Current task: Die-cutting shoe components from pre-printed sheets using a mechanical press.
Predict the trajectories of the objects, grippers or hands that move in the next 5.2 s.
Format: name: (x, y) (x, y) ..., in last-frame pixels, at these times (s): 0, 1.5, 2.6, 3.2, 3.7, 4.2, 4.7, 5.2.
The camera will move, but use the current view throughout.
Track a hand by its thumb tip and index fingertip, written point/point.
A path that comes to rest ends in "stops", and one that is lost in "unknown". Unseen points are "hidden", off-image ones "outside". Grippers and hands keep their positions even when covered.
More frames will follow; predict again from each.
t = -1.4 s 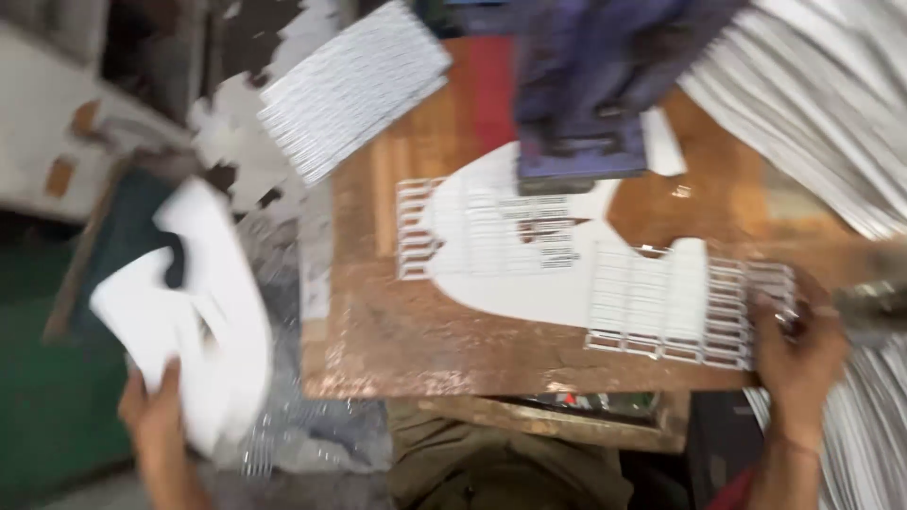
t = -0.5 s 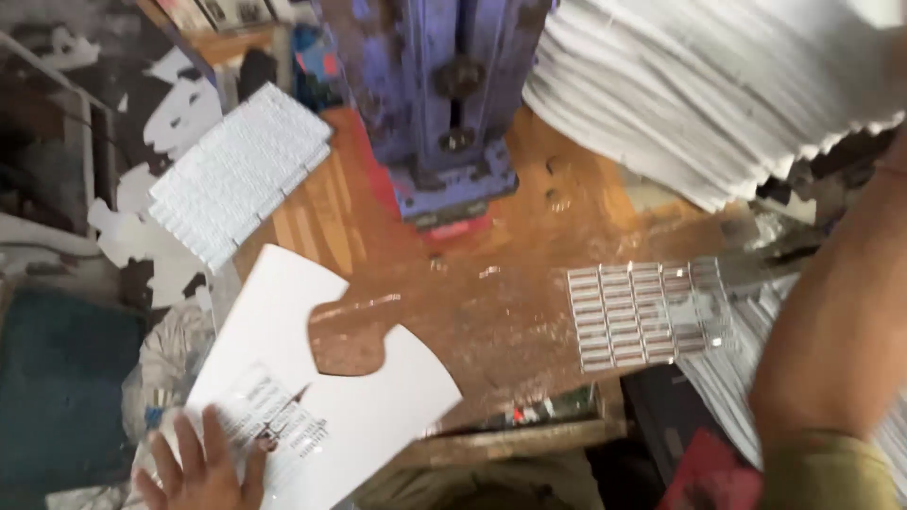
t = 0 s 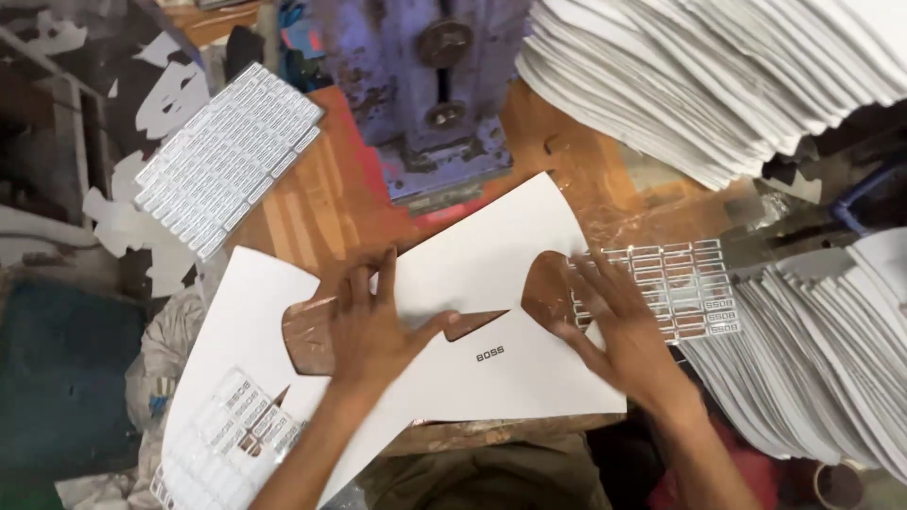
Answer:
white shoe upper: (276, 382) (276, 382) (276, 382) (276, 382) (276, 382) (293, 401) (299, 406) (110, 433)
white shoe upper: (482, 305) (495, 264) (464, 290) (464, 289) (463, 289) (446, 265) stops
clear BOSS logo transfer sheet: (655, 293) (319, 267) (376, 231) (376, 230) (379, 233) (348, 217) stops
clear BOSS logo transfer sheet: (224, 439) (224, 439) (224, 439) (224, 439) (224, 439) (279, 459) (283, 493) (569, 281)
left hand: (452, 319)/(410, 255) (437, 304)/(429, 286) (443, 292)/(410, 237) (445, 292)/(411, 237) (440, 294)/(406, 239) (252, 406)/(225, 368) (282, 375)/(265, 362) (107, 471)/(91, 463)
right hand: (543, 346)/(544, 292) (406, 265)/(398, 251) (473, 242)/(470, 230) (476, 242)/(472, 229) (479, 247)/(476, 235) (388, 333)/(379, 317) (348, 465)/(341, 455) (664, 267)/(673, 271)

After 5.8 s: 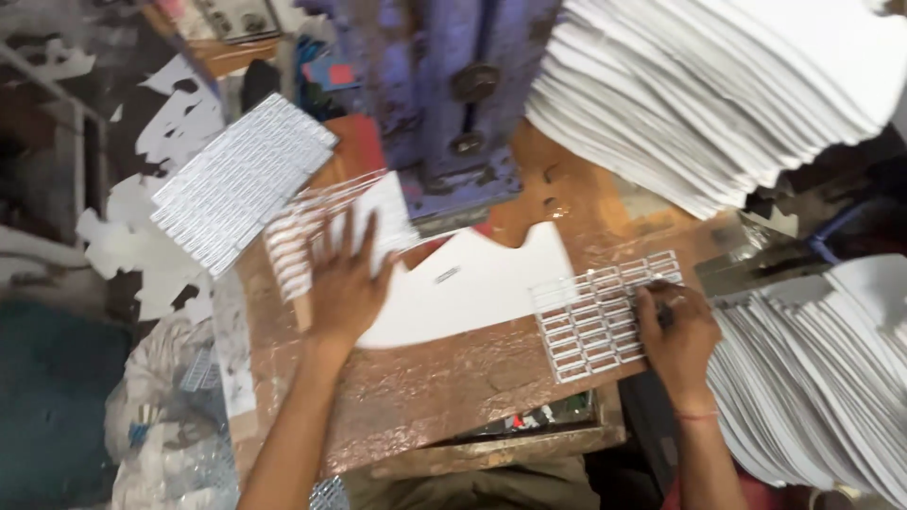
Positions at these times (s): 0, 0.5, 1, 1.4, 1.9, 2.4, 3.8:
white shoe upper: (432, 276) (303, 380) (302, 391) stops
white shoe upper: hidden outside (500, 315) (493, 297) (487, 269) (465, 274) (459, 292)
clear BOSS logo transfer sheet: (333, 234) (229, 382) (234, 406) stops
clear BOSS logo transfer sheet: (609, 315) (649, 305) (649, 305) (649, 305) (649, 305) (685, 365) (385, 263)
left hand: (406, 272)/(387, 226) (262, 430)/(225, 397) (339, 273)/(381, 243) (453, 296)/(401, 234) (443, 259)/(389, 213) (445, 299)/(426, 251) (432, 302)/(410, 259)
right hand: (649, 290)/(656, 296) (738, 20)/outside (605, 355)/(580, 317) (518, 285)/(526, 229) (529, 257)/(544, 212) (723, 361)/(722, 335) (466, 269)/(466, 243)

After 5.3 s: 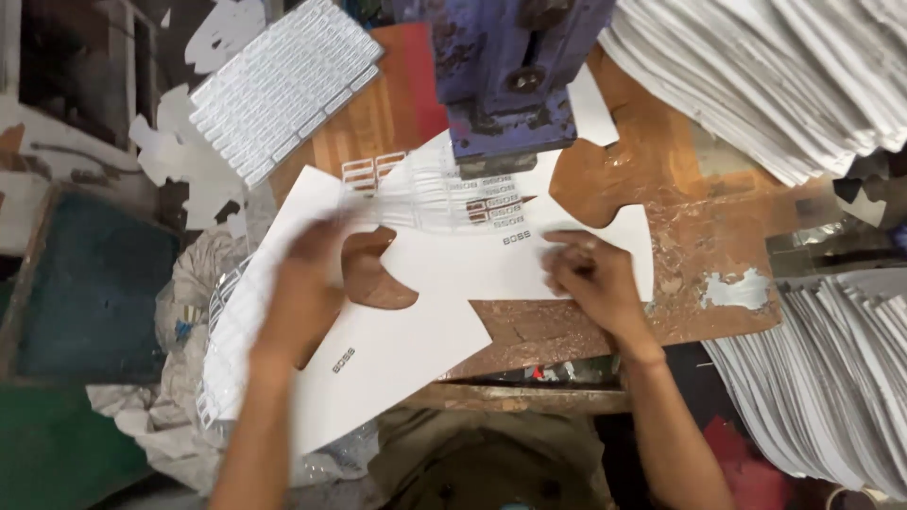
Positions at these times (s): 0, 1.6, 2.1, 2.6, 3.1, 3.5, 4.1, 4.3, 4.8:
white shoe upper: (333, 326) (149, 229) hidden hidden hidden hidden hidden hidden hidden
white shoe upper: (503, 234) (503, 234) (451, 248) (342, 315) stops
white shoe upper: hidden hidden hidden hidden (550, 285) (535, 227) (531, 232) (531, 226) (516, 234)
clear BOSS logo transfer sheet: (241, 340) (655, 297) (720, 305) (720, 305) (720, 305) (720, 305) (743, 342) (464, 295) (433, 164)
clear BOSS logo transfer sheet: (432, 191) (432, 191) (367, 251) (285, 352) stops
left hand: (380, 274)/(372, 215) (198, 305)/(200, 289) (420, 249)/(384, 197) (393, 296)/(355, 231) (516, 281)/(467, 200) (499, 204)/(455, 138) (502, 250)/(490, 198) (499, 250)/(488, 200) (494, 248)/(470, 198)
right hand: (543, 265)/(538, 237) (739, 265)/(740, 261) unknown

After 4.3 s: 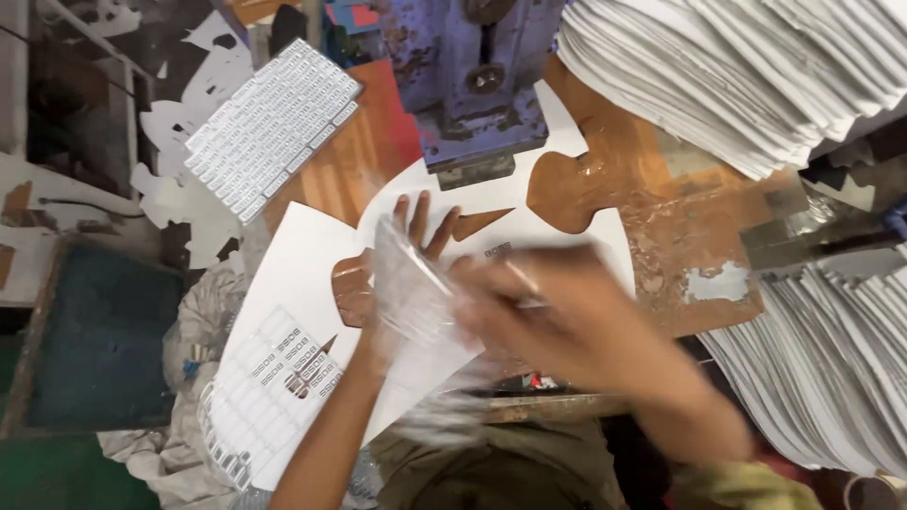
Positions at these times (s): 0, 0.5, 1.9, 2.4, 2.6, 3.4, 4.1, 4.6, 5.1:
white shoe upper: (326, 347) (326, 347) (326, 347) (326, 347) (345, 352) (350, 337) (98, 232) hidden hidden
white shoe upper: (489, 234) (476, 243) (473, 246) (474, 230) (474, 230) (474, 230) (474, 230) (447, 227) (311, 372)
clear BOSS logo transfer sheet: (425, 305) (391, 185) (385, 184) (374, 168) (374, 168) (374, 168) (374, 168) (337, 209) (231, 360)
clear BOSS logo transfer sheet: (266, 390) (266, 390) (266, 390) (266, 390) (290, 400) (296, 470) (598, 257) (651, 277) (651, 277)
left hand: (464, 261)/(448, 214) (458, 259)/(430, 213) (458, 257)/(424, 203) (370, 277)/(364, 239) (284, 336)/(259, 302) (368, 413)/(367, 402) (240, 278)/(213, 265) (405, 247)/(379, 197) (318, 346)/(290, 293)
right hand: (467, 324)/(456, 297) (477, 188)/(491, 178) (486, 203)/(488, 202) (517, 241)/(525, 221) (495, 278)/(498, 256) (385, 455)/(357, 376) (694, 255)/(709, 243) unknown

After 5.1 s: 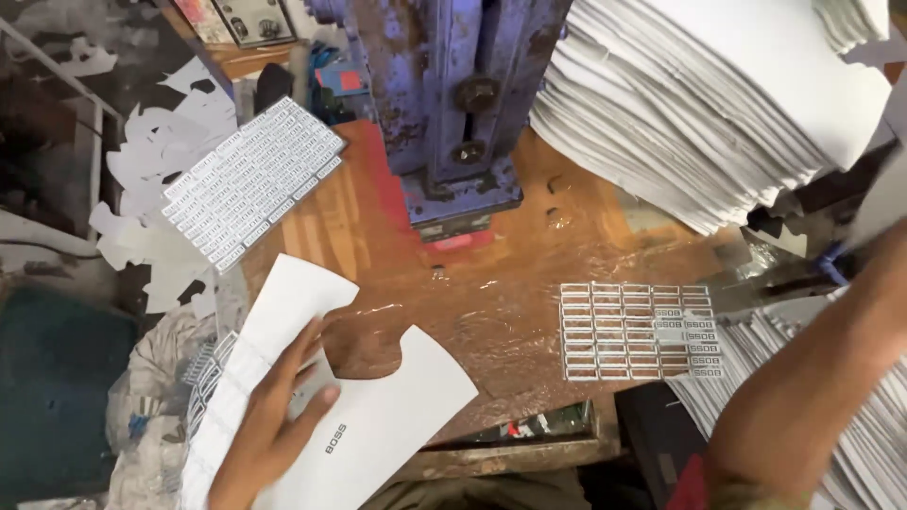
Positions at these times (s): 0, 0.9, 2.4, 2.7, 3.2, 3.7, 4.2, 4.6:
white shoe upper: (319, 404) (325, 382) (325, 382) (325, 382) (325, 382) (325, 382) (325, 382) (352, 384)
white shoe upper: hidden (508, 257) (474, 292) (475, 285) (478, 282) (481, 285) (447, 276) (447, 276)
clear BOSS logo transfer sheet: (241, 390) (254, 392) (254, 392) (254, 392) (254, 392) (254, 392) (254, 392) (289, 433)
clear BOSS logo transfer sheet: (641, 331) (641, 331) (407, 247) (406, 245) (406, 243) (407, 244) (372, 245) (372, 245)
left hand: (327, 377)/(300, 321) (458, 244)/(415, 190) (451, 312)/(440, 279) (452, 301)/(429, 248) (450, 298)/(428, 244) (452, 304)/(429, 250) (274, 341)/(235, 298) (301, 425)/(310, 410)
right hand: (804, 260)/(820, 204) (525, 244)/(546, 189) (486, 248)/(491, 238) (485, 250)/(490, 236) (486, 245)/(489, 230) (488, 251)/(491, 235) (489, 311)/(493, 297) (315, 354)/(291, 309)

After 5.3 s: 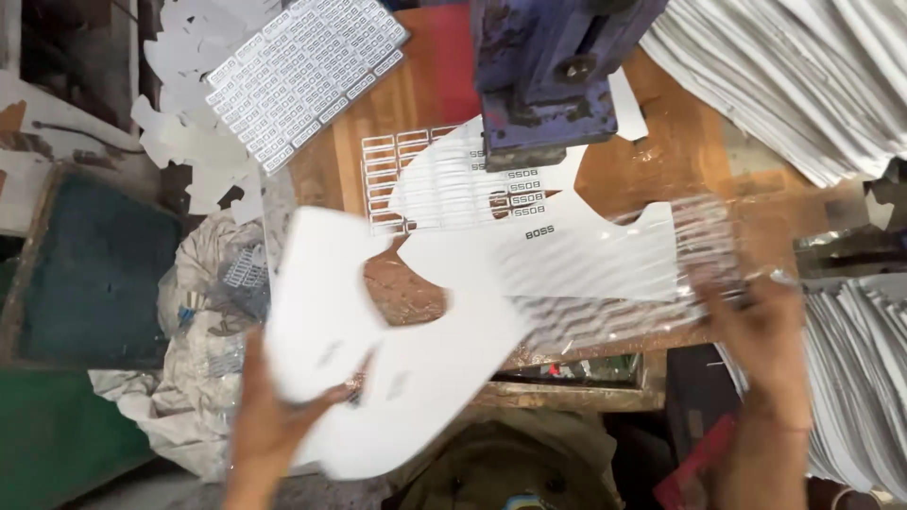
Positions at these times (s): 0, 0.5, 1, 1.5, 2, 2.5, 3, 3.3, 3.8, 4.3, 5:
white shoe upper: (383, 347) (107, 134) hidden hidden hidden hidden hidden hidden hidden hidden hidden
white shoe upper: (531, 224) (531, 224) (437, 277) (377, 305) (377, 318) stops
white shoe upper: hidden hidden hidden hidden (578, 282) (565, 222) (572, 221) (550, 192) (555, 225) (552, 230) (549, 233)
clear BOSS logo transfer sheet: (624, 276) (716, 263) (767, 287) (767, 287) (767, 287) (767, 287) (808, 319) (425, 214) (481, 137) (469, 139) (465, 141)
clear BOSS logo transfer sheet: (453, 177) (453, 177) (336, 278) (312, 331) stops
left hand: (342, 383)/(286, 320) (431, 204)/(423, 170) (390, 287)/(365, 240) (417, 278)/(392, 205) (550, 275)/(506, 190) (538, 194)/(486, 129) (537, 244)/(532, 191) (521, 246)/(514, 193) (526, 240)/(508, 184) (527, 235)/(502, 174) (525, 235)/(501, 172)
right hand: (679, 299)/(672, 296) (805, 282)/(801, 277) unknown

